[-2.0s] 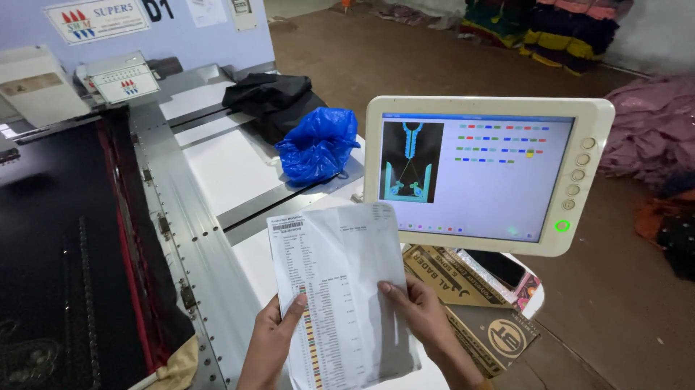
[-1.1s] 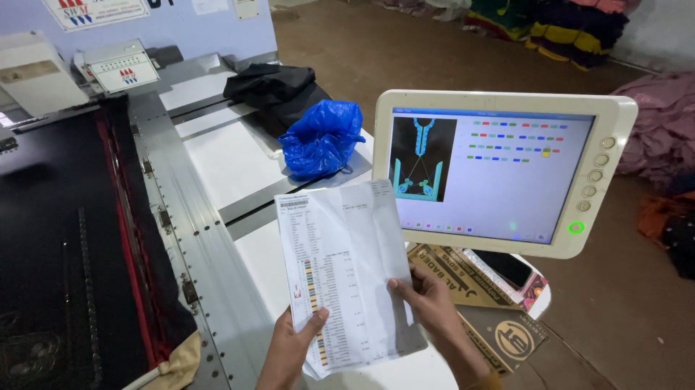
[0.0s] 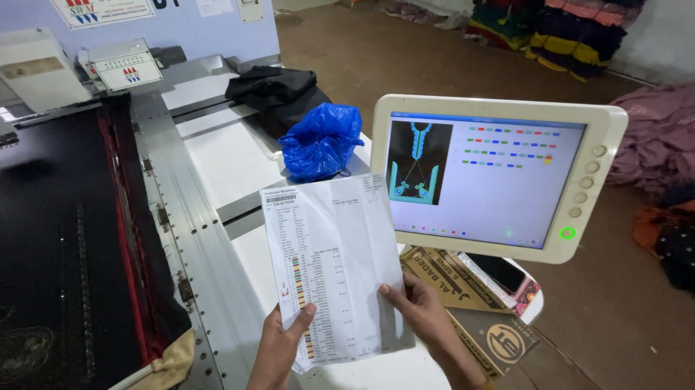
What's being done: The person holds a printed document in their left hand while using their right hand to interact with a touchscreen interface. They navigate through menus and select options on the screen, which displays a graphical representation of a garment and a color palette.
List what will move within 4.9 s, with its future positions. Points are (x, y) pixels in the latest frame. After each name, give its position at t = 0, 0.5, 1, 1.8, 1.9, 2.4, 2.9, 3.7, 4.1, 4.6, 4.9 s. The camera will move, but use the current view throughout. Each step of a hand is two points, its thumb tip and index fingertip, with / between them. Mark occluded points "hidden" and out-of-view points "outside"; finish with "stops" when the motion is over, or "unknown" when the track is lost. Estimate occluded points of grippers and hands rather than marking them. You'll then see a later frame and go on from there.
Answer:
printed white paper worksheet: (336, 272) (360, 256) (347, 251) (304, 241) (304, 241) (308, 240) (314, 239) (319, 240) (335, 246) (327, 263) (305, 258)
left hand: (314, 304)/(312, 292) (346, 310)/(343, 295) (335, 303)/(332, 293) (296, 300)/(290, 298) (297, 300)/(290, 297) (301, 298)/(293, 297) (303, 299)/(294, 296) (307, 299)/(296, 299) (322, 302)/(316, 293) (309, 306)/(306, 293) (290, 301)/(287, 297)
right hand: (384, 288)/(380, 277) (410, 279)/(405, 267) (397, 284)/(396, 267) (427, 273)/(438, 241) (435, 272)/(450, 240) (441, 268)/(456, 233) (431, 274)/(436, 245) (424, 276)/(422, 258) (391, 289)/(384, 291) (380, 297)/(375, 298) (383, 281)/(382, 265)

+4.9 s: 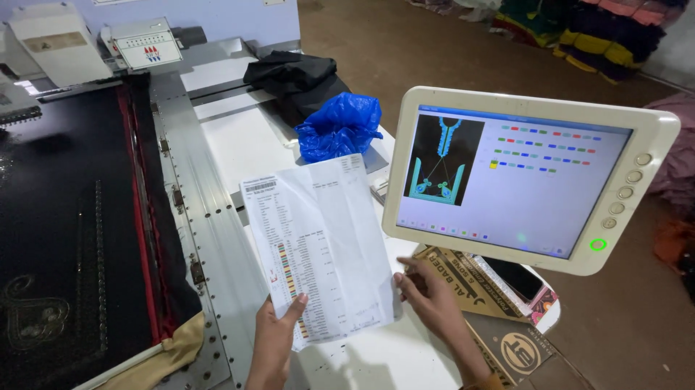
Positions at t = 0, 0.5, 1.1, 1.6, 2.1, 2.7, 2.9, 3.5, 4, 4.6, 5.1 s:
printed white paper worksheet: (320, 250) (315, 248) (333, 250) (353, 256) (377, 271) (356, 268) (337, 264) (336, 261) (357, 268) (342, 278) (319, 273)
left hand: (303, 293)/(300, 287) (297, 291)/(292, 281) (314, 292)/(309, 282) (332, 297)/(327, 283) (350, 304)/(348, 287) (338, 302)/(335, 292) (319, 296)/(313, 287) (320, 296)/(313, 294) (337, 302)/(332, 288) (310, 301)/(310, 280) (299, 305)/(296, 289)
right hand: (399, 279)/(398, 262) (414, 266)/(426, 232) (425, 261)/(432, 234) (404, 290)/(396, 285) (427, 302)/(418, 301) (441, 287)/(444, 268) (463, 272)/(480, 243) (472, 264)/(491, 236) (405, 283)/(400, 272) (383, 292)/(384, 283) (392, 276)/(391, 261)

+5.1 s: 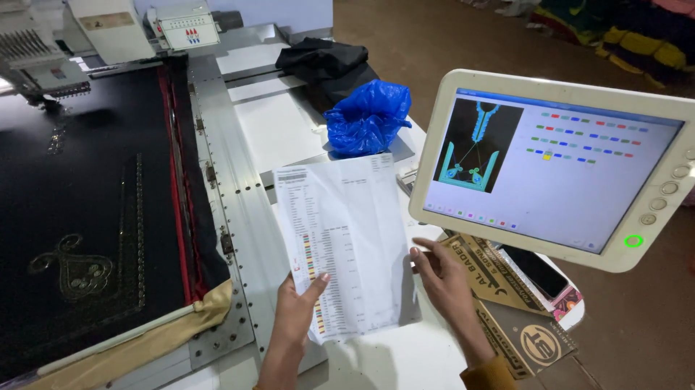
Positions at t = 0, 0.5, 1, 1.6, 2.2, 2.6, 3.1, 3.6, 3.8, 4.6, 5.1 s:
printed white paper worksheet: (345, 247) (344, 245) (357, 247) (370, 250) (374, 254) (362, 245) (363, 246) (373, 251) (371, 250) (366, 251) (365, 253)
left hand: (325, 274)/(322, 260) (324, 271)/(319, 261) (336, 272)/(333, 263) (356, 278)/(351, 267) (357, 277)/(351, 267) (346, 267)/(341, 265) (346, 269)/(342, 263) (352, 269)/(348, 263) (349, 268)/(349, 260) (345, 272)/(346, 260) (344, 273)/(344, 261)
right hand: (416, 255)/(415, 242) (415, 244)/(430, 203) (427, 244)/(399, 252) (424, 266)/(419, 263) (438, 270)/(434, 264) (492, 257)/(503, 236) (494, 255)/(494, 238) (420, 267)/(413, 273) (415, 268)/(408, 265) (408, 262)/(406, 252) (407, 264)/(405, 254)

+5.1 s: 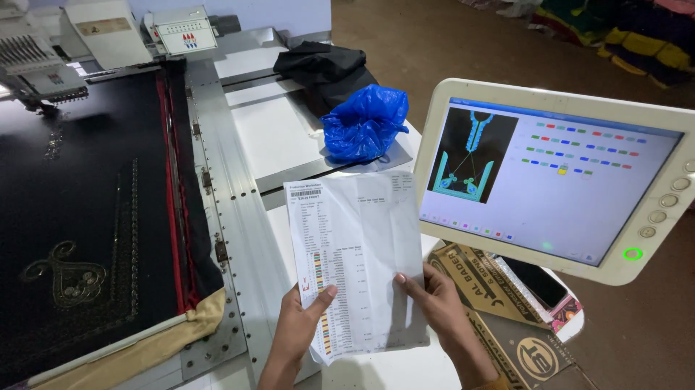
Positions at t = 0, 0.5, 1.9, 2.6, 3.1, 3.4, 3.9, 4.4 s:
printed white paper worksheet: (357, 264) (358, 266) (362, 265) (364, 266) (375, 262) (369, 257) (352, 250) (332, 247)
left hand: (335, 286)/(336, 273) (335, 287)/(336, 274) (337, 287)/(337, 275) (340, 288)/(342, 275) (354, 290)/(353, 275) (350, 284)/(347, 270) (336, 279)/(332, 272) (317, 278)/(314, 270)
right hand: (400, 277)/(398, 265) (400, 278)/(399, 266) (402, 279)/(401, 267) (405, 281)/(403, 271) (421, 278)/(418, 272) (453, 276)/(451, 268) (472, 272)/(488, 244) (413, 253)/(423, 219)

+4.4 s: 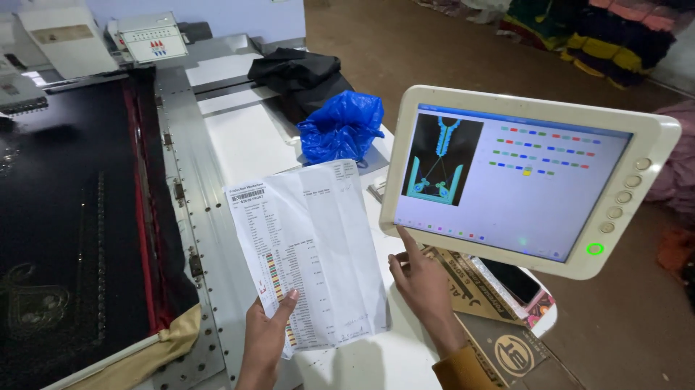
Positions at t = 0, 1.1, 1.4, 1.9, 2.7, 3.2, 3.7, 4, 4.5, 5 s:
printed white paper worksheet: (309, 257) (346, 263) (357, 260) (343, 250) (347, 253) (343, 259) (332, 267) (333, 269) (332, 270) (362, 273)
left hand: (295, 290)/(292, 282) (328, 295)/(324, 286) (335, 301)/(331, 288) (327, 297)/(322, 287) (328, 297)/(324, 287) (315, 297)/(316, 283) (310, 296)/(310, 281) (310, 295)/(307, 281) (311, 295)/(307, 285) (342, 305)/(340, 292)
right hand: (391, 259)/(401, 224) (396, 282)/(389, 278) (402, 283)/(396, 277) (469, 274)/(478, 250) (428, 273)/(414, 264) (386, 283)/(384, 283) (388, 282)/(394, 260) (418, 266)/(436, 230) (408, 266)/(423, 236) (412, 289)/(407, 295)

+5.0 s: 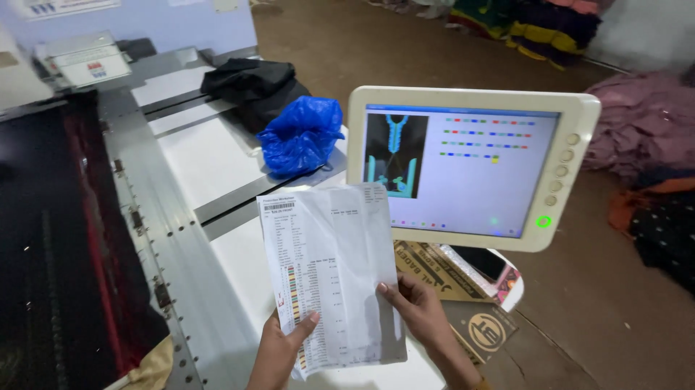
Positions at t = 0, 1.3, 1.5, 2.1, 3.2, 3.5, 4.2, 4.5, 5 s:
printed white paper worksheet: (332, 277) (306, 269) (303, 269) (293, 274) (304, 281) (322, 293) (343, 268) (342, 262) (345, 285)
left hand: (316, 313)/(313, 300) (293, 302)/(282, 293) (290, 303)/(281, 295) (280, 306)/(271, 299) (289, 318)/(285, 307) (306, 327)/(300, 318) (339, 306)/(323, 302) (343, 299)/(323, 294) (337, 326)/(323, 317)
right hand: (382, 286)/(378, 292) (456, 272)/(487, 239) (437, 275)/(464, 238) (390, 268)/(406, 227) (364, 297)/(358, 305) (377, 310)/(371, 309) (404, 285)/(402, 293) (405, 283)/(398, 284) (413, 321)/(405, 306)

